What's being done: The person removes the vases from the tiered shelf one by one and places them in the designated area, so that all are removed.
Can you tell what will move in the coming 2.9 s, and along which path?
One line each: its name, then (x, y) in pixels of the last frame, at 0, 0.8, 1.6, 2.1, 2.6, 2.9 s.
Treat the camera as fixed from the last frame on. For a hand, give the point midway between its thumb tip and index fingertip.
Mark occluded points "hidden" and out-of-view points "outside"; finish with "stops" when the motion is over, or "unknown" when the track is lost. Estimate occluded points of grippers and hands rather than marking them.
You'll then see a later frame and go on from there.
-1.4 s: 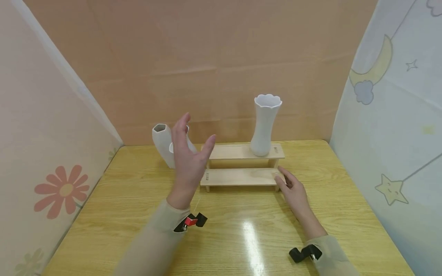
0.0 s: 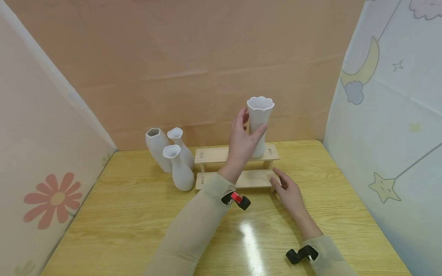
tall white vase with scalloped rim: (258, 127) (259, 127) (259, 127) (257, 129) (250, 133) (241, 140)
left hand: (262, 114) (263, 115) (263, 115) (262, 116) (254, 121) (244, 129)

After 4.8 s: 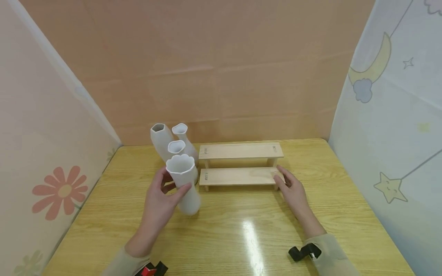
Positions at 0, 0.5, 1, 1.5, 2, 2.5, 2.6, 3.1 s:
tall white vase with scalloped rim: (184, 185) (166, 185) (158, 175) (157, 169) (158, 163) stops
left hand: (185, 177) (165, 178) (155, 168) (154, 161) (155, 156) stops

